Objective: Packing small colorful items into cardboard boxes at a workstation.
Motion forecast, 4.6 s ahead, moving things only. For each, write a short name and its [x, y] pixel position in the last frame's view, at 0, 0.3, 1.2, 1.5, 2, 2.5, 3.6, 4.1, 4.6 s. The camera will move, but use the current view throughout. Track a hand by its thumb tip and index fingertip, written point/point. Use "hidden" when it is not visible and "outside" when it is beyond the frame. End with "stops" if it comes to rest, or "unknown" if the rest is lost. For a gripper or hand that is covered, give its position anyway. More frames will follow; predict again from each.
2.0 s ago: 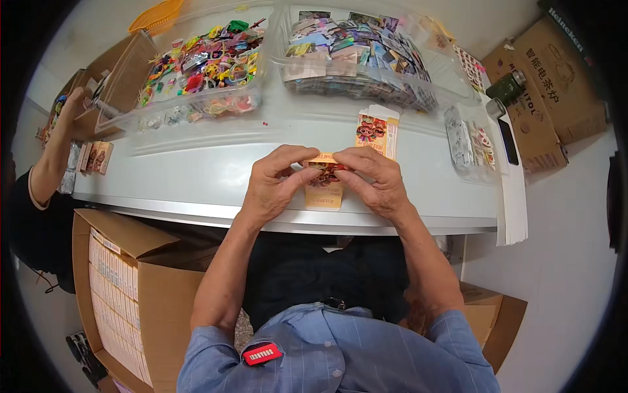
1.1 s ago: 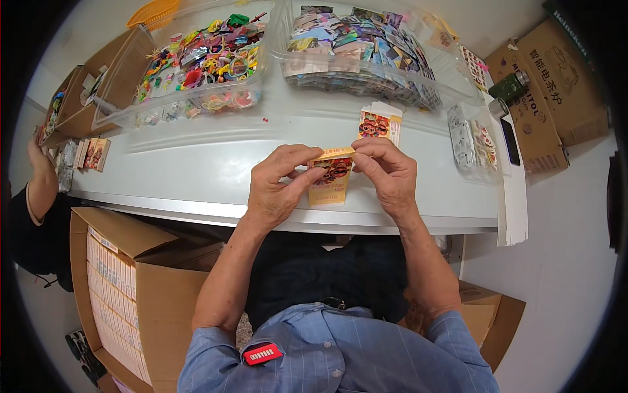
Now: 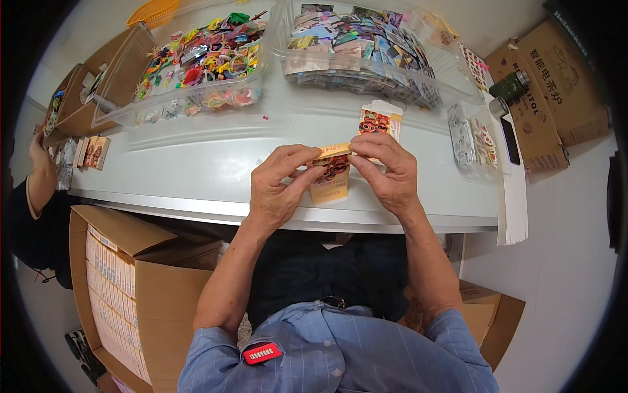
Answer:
orange printed carton: [331, 174] [332, 175] [331, 175] [331, 174] [332, 175] [342, 165] [321, 172] [317, 165] [304, 158]
left hand: [320, 173]/[320, 153] [320, 172]/[321, 153] [319, 170]/[322, 152] [320, 170]/[321, 152] [321, 170]/[324, 154] [322, 187]/[338, 180] [305, 188]/[305, 168] [303, 184]/[302, 167] [292, 179]/[291, 165]
right hand: [355, 159]/[354, 148] [354, 161]/[355, 148] [354, 169]/[350, 157] [351, 165]/[348, 154] [350, 168]/[346, 158] [388, 154]/[368, 143] [345, 164]/[344, 174] [300, 174]/[302, 168] [293, 201]/[287, 173]

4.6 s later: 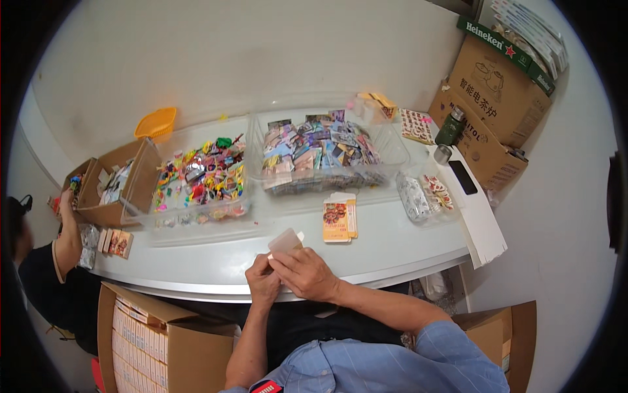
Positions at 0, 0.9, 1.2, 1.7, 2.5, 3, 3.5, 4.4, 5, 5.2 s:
dark blue picture card: hidden [341, 156] [333, 126] [286, 234] [286, 259] [281, 255] [280, 257] [283, 257] [285, 256] [280, 254]
small sticker sheet: hidden hidden hidden [433, 190] [433, 190] [436, 192] [441, 201] hidden hidden hidden
right hand: [283, 278]/[275, 259] [342, 140]/[348, 139] [348, 123]/[347, 123] [303, 227]/[293, 220] [372, 194]/[369, 186] [437, 195]/[433, 188] [443, 188]/[443, 189] [298, 244]/[289, 234] [426, 188]/[424, 182] [421, 194]/[422, 182]

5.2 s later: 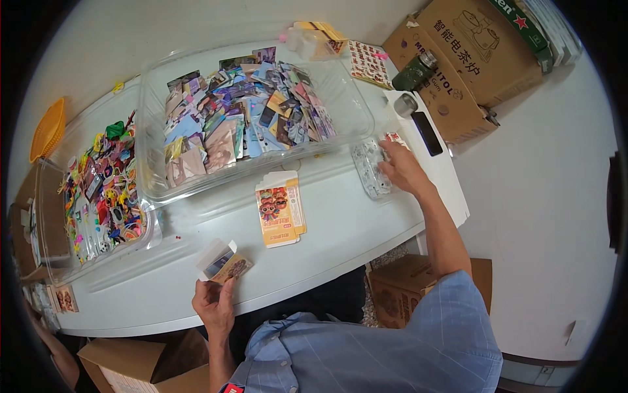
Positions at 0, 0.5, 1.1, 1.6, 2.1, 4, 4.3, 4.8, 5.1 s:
orange printed carton: [226, 264] [225, 263] [225, 263] [241, 255] [238, 266] [229, 250] [232, 251] stops
dark blue picture card: [219, 262] [219, 260] [218, 261] [240, 255] hidden hidden hidden hidden hidden
small silvery packet: [371, 165] [372, 159] [393, 156] [272, 238] [223, 273] hidden hidden hidden hidden
blue toy with pale green cord: hidden hidden hidden hidden hidden [217, 248] [220, 254] [236, 247] [237, 246]
left hand: [231, 282]/[219, 271] [231, 281]/[218, 271] [231, 281]/[219, 271] [240, 275]/[228, 261] [244, 279]/[230, 264] [235, 273]/[219, 262] stops
right hand: [381, 159]/[382, 142] [376, 156]/[378, 155] [398, 153]/[394, 152] [290, 226]/[282, 224] [245, 270]/[229, 262] [233, 251]/[230, 249] [235, 264]/[228, 261] [259, 211]/[258, 206] [255, 211]/[253, 204]

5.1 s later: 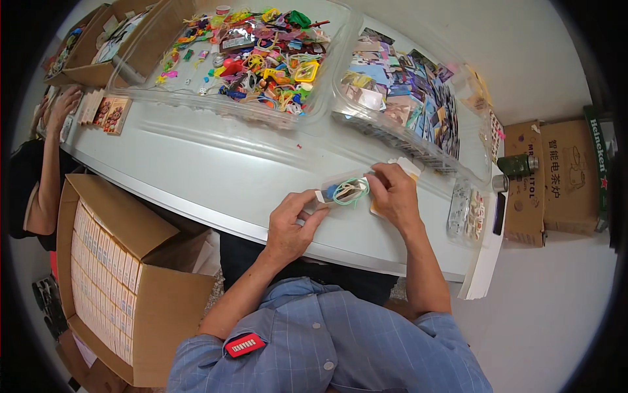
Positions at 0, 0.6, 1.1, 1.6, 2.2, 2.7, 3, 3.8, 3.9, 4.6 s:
orange printed carton: [341, 193] [341, 196] [342, 208] [345, 208] [340, 213] [333, 215] [333, 213] [331, 210] [331, 210] [331, 217]
blue toy with pale green cord: [345, 192] [346, 197] [340, 220] [343, 209] [337, 214] [331, 217] [330, 215] hidden hidden hidden
left hand: [324, 212]/[320, 192] [321, 213]/[321, 194] [319, 218]/[325, 200] [319, 219]/[325, 201] [323, 224]/[327, 204] [318, 225]/[321, 207] [310, 215]/[320, 202] [315, 212]/[324, 202] [315, 212]/[323, 202] [321, 212]/[324, 205]
right hand: [373, 176]/[375, 169] [366, 196]/[366, 189] [341, 239]/[343, 212] [355, 225]/[360, 208] [361, 212]/[351, 202] [355, 217]/[346, 206] [349, 214]/[342, 207] [341, 224]/[341, 209] [339, 227]/[340, 211] [347, 219]/[345, 209]

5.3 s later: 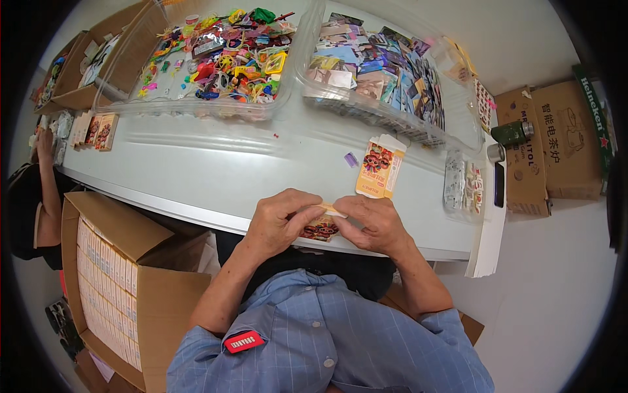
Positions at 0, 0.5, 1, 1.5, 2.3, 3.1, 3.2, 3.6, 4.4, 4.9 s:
orange printed carton: [321, 223] [323, 223] [323, 224] [306, 215] [187, 178] stops
orange printed carton: [379, 167] [379, 167] [379, 167] [379, 167] [379, 165] [385, 167] [384, 168] [382, 188] [333, 224] [329, 224]
small purple toy: [350, 159] [350, 159] [350, 159] [350, 159] [350, 160] [282, 131] stops
left hand: [317, 207]/[318, 199] [318, 207]/[321, 204] [318, 218]/[324, 208] [297, 206]/[289, 180] [349, 178]/[340, 159] [374, 168]/[363, 154] [377, 168]/[370, 157] [385, 191]/[385, 176] [336, 255]/[365, 208] [330, 270]/[347, 229]
right hand: [337, 219]/[339, 209] [342, 216]/[339, 207] [342, 224]/[339, 212] [331, 215]/[331, 201] [363, 180]/[404, 154] [395, 178]/[391, 179] [395, 180]/[390, 182] [402, 187]/[391, 181] [334, 229]/[325, 213] [346, 239]/[347, 210]

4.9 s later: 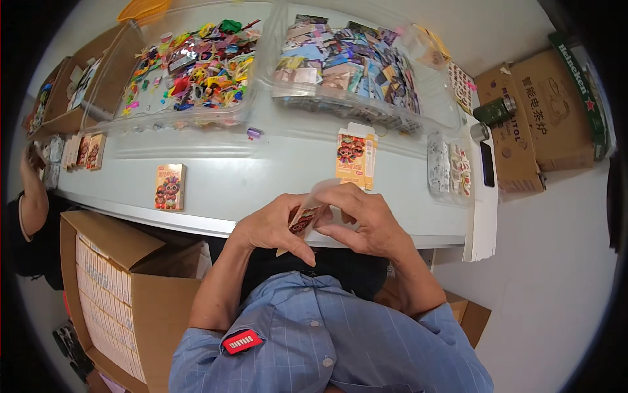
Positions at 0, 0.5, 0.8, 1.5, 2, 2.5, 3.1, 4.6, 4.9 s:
orange printed carton: [307, 218] [306, 206] [311, 204] [305, 197] [308, 198] [306, 198] [308, 199] [315, 218] [315, 220]
left hand: [312, 264]/[326, 222] [325, 226]/[317, 186] [324, 218]/[317, 196] [302, 202]/[288, 180] [301, 207]/[285, 170] [301, 209]/[287, 169] [303, 212]/[301, 191] [305, 209]/[307, 194] [307, 216]/[313, 201]
right hand: [325, 230]/[320, 200] [319, 201]/[325, 180] [318, 199]/[318, 190] [314, 205]/[311, 194] [318, 199]/[328, 169] [314, 206]/[326, 169] [315, 206]/[327, 168] [326, 213]/[329, 201] [328, 215]/[326, 205]

